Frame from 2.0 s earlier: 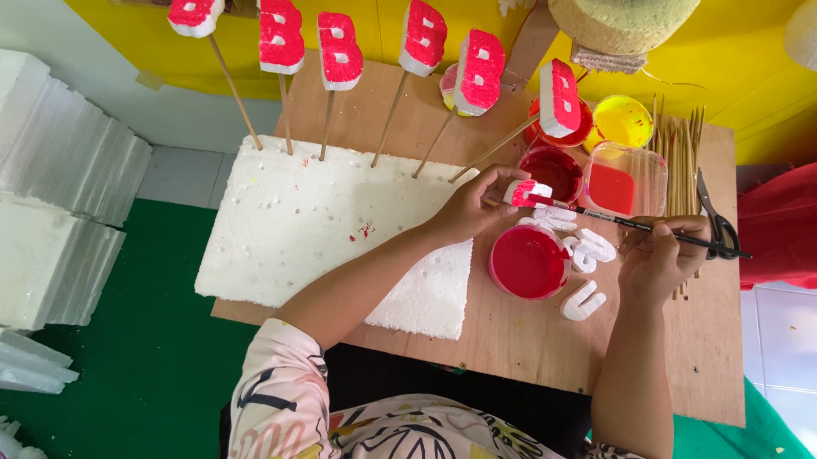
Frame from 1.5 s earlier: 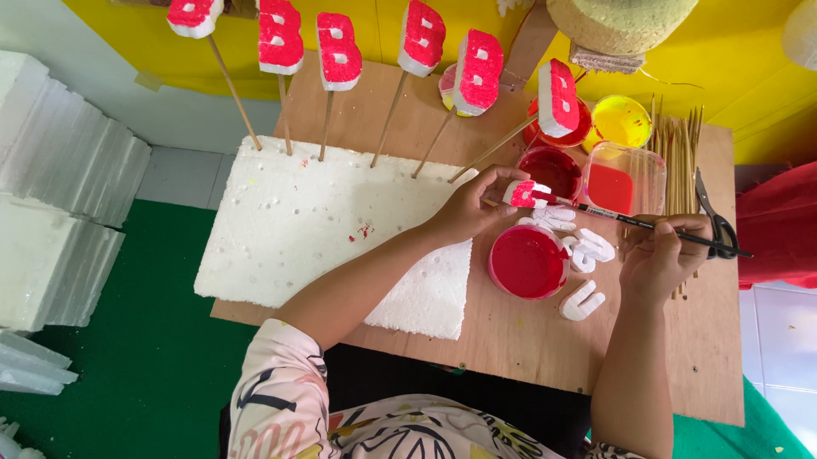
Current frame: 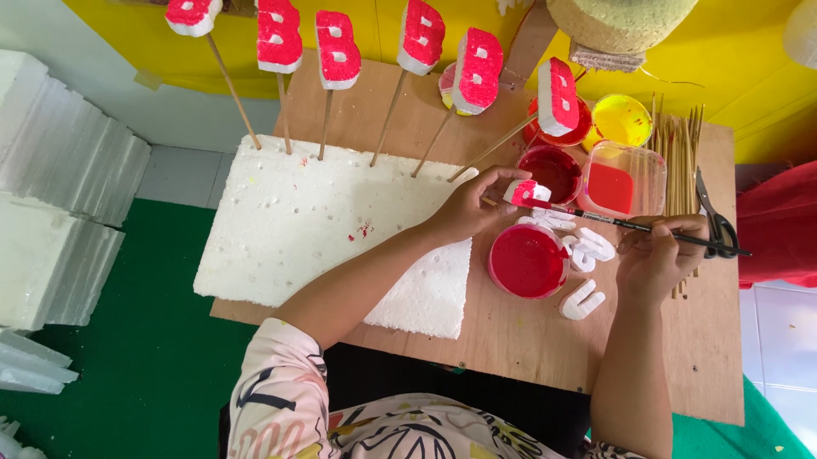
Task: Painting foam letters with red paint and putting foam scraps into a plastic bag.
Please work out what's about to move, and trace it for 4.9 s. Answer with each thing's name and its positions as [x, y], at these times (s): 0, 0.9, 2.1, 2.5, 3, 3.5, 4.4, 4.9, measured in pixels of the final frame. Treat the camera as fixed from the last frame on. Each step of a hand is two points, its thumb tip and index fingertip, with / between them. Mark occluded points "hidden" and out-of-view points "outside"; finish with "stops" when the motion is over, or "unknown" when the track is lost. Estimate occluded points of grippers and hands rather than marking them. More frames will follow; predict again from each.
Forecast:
small foam letter B: [526, 193] [526, 191] [530, 211] [529, 212] [528, 208] stops
black-handled paintbrush: [637, 227] [648, 228] [648, 230] [643, 230] [653, 231] [647, 228] stops
left hand: [518, 209]/[527, 179] [517, 208]/[525, 177] [520, 223]/[539, 192] [521, 223]/[539, 191] [521, 223]/[538, 189] stops
right hand: [659, 227]/[662, 233] [666, 230]/[669, 234] [667, 235]/[672, 235] [660, 230]/[665, 234] [678, 235]/[679, 236] [668, 234]/[672, 236] stops

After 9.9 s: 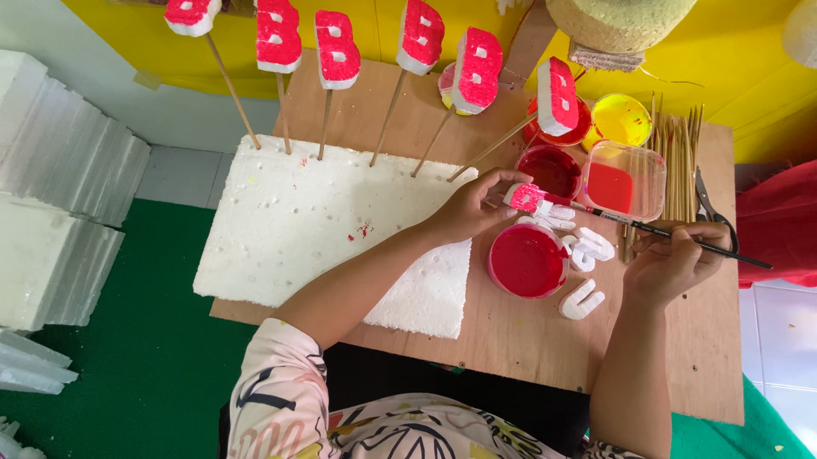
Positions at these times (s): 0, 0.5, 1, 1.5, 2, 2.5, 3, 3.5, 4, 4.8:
right hand: [678, 236]/[680, 240] [685, 236]/[684, 240] [676, 238]/[679, 240] [680, 236]/[681, 239] [685, 235]/[685, 238] [691, 236]/[688, 240] [695, 238]/[693, 243] [666, 237]/[674, 239] stops

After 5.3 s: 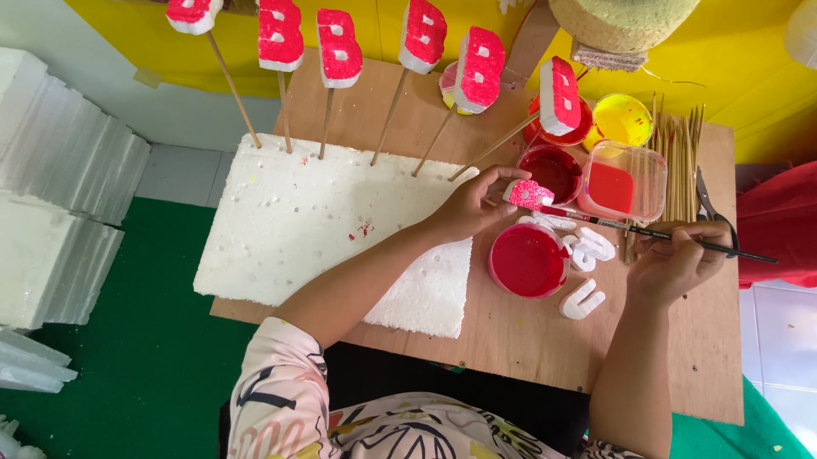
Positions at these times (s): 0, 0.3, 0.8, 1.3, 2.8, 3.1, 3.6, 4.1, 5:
right hand: [677, 237]/[680, 240] [677, 238]/[678, 243] [678, 235]/[679, 243] [673, 238]/[678, 242] [695, 235]/[694, 241] [679, 236]/[681, 240] [684, 239]/[686, 242] stops

